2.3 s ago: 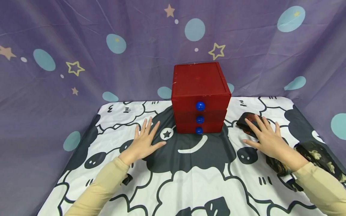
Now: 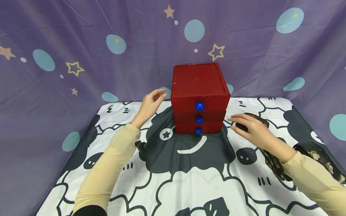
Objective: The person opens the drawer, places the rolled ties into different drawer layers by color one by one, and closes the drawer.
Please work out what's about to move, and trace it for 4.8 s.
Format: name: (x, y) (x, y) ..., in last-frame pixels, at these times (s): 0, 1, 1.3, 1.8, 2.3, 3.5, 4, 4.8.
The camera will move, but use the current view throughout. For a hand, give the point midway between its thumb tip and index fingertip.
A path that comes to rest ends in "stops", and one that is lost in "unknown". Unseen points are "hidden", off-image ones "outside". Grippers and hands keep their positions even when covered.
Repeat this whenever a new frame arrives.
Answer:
left hand: (162, 93) (169, 86) (170, 85) stops
right hand: (227, 125) (214, 116) (211, 114) (206, 111) (199, 108) (192, 107) (192, 108) (192, 112)

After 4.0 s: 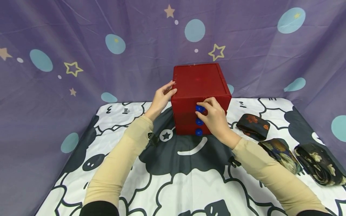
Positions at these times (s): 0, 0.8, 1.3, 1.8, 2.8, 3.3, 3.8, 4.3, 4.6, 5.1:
red drawer with blue knob: (201, 106) (201, 108) (202, 110) (202, 113) (203, 116) (204, 118) stops
right hand: (193, 109) (193, 113) (193, 120) (194, 125) (195, 133) (195, 138) (195, 140) (196, 141) (198, 141) (203, 145)

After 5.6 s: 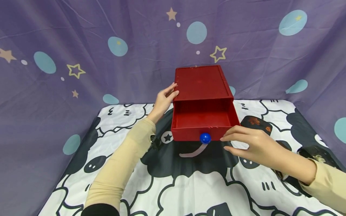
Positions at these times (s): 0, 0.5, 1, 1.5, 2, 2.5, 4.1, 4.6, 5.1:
right hand: (220, 147) (237, 138) (246, 126) (254, 119) (253, 118) (253, 117) (250, 120) stops

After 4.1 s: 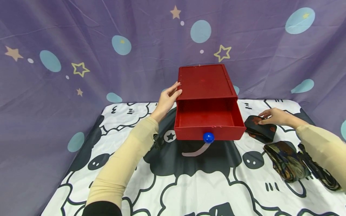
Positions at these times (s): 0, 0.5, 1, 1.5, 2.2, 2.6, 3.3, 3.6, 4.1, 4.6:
rolled black tie with orange flowers: (261, 128) (261, 128) (260, 129) (260, 129) (260, 129) (260, 130) (260, 128) (260, 126) (262, 122) (265, 121)
right hand: (255, 120) (255, 121) (253, 122) (253, 123) (252, 124) (250, 124) (250, 121) (252, 118) (256, 115) (261, 112)

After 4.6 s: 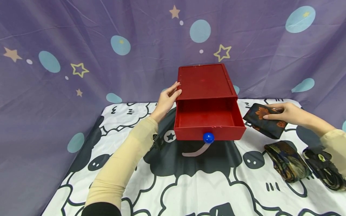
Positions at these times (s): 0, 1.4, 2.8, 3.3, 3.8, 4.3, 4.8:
rolled black tie with orange flowers: (265, 121) (272, 109) (234, 101) (221, 105) (215, 109) (212, 112) (212, 115)
right hand: (261, 112) (268, 97) (227, 91) (212, 97) (206, 102) (202, 106) (202, 110)

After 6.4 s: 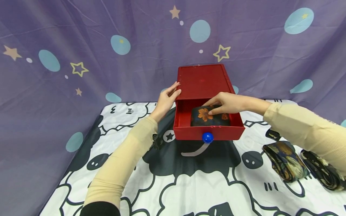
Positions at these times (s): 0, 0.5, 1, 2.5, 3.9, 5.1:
right hand: (201, 112) (204, 105) (208, 102) (210, 131) (202, 142) (202, 136)

